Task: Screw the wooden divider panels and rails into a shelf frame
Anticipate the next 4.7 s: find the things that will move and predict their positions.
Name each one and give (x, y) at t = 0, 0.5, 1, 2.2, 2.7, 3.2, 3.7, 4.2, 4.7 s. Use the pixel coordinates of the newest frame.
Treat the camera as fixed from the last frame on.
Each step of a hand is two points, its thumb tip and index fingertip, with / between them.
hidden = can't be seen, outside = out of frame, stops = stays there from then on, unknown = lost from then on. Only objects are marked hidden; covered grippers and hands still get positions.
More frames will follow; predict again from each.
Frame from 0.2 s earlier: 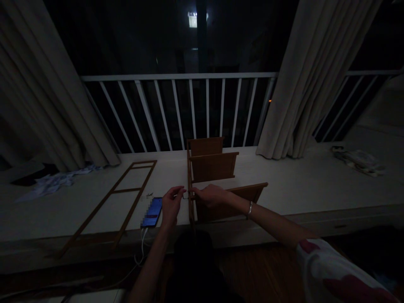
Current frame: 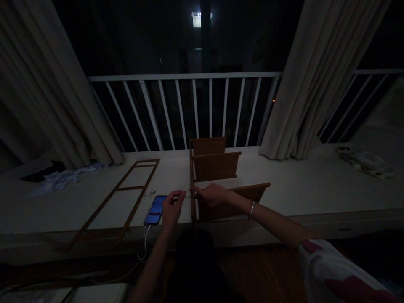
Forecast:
left hand: (186, 194)/(184, 194) (186, 209)/(187, 209) (188, 212)/(189, 211) (188, 202)/(190, 201) (186, 200)/(190, 207) unknown

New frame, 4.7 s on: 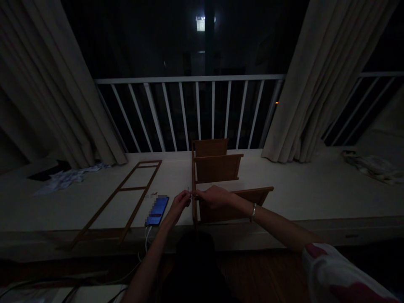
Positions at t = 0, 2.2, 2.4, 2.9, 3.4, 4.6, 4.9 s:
left hand: (191, 195)/(192, 197) (186, 196)/(188, 195) (185, 197)/(187, 196) (185, 198)/(185, 197) (184, 199)/(186, 199) (181, 194)/(184, 206) (185, 200)/(186, 206)

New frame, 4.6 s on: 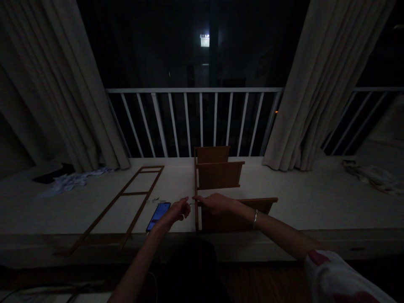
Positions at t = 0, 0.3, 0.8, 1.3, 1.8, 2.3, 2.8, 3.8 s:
left hand: (188, 199)/(190, 210) (191, 204)/(192, 210) (193, 205)/(194, 210) (194, 206)/(194, 211) (193, 206)/(195, 212) (188, 212)/(191, 205) (187, 212)/(195, 204) (190, 200)/(193, 204)

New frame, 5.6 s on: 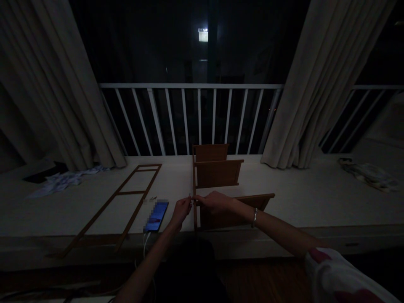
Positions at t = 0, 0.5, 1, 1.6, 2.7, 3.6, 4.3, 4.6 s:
small metal hex key: (190, 198) (190, 197) (191, 198) (191, 201) (189, 207) (189, 210) (188, 209) (189, 201)
left hand: (192, 196)/(192, 207) (192, 197)/(195, 203) (192, 197)/(195, 204) (191, 198)/(193, 198) (190, 209)/(194, 207) (190, 216)/(192, 213) (189, 213)/(192, 210) (189, 200)/(191, 199)

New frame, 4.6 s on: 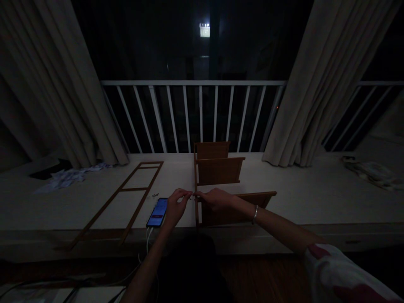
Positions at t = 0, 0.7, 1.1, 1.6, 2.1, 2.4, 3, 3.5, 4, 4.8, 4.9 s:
small metal hex key: (191, 197) (192, 194) (192, 198) (191, 202) (190, 206) (190, 205) (191, 203) (191, 201) (191, 195) stops
left hand: (191, 195)/(193, 195) (192, 192)/(192, 190) (191, 196)/(193, 197) (191, 204)/(192, 204) (190, 208)/(190, 204) (190, 207)/(189, 202) (189, 207)/(191, 204) (191, 209)/(193, 204) (191, 197)/(192, 195) stops

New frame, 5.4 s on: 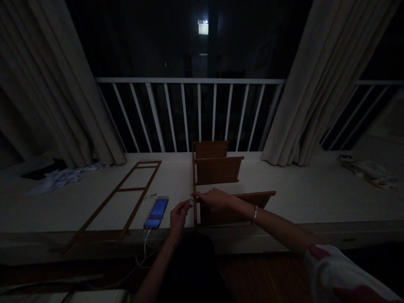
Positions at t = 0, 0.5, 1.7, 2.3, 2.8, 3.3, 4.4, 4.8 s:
left hand: (189, 205)/(191, 201) (188, 208)/(190, 204) (186, 208)/(190, 203) (186, 207)/(191, 200) (188, 195)/(187, 190) (188, 196)/(188, 195) (188, 204)/(189, 201) (188, 207)/(189, 203)

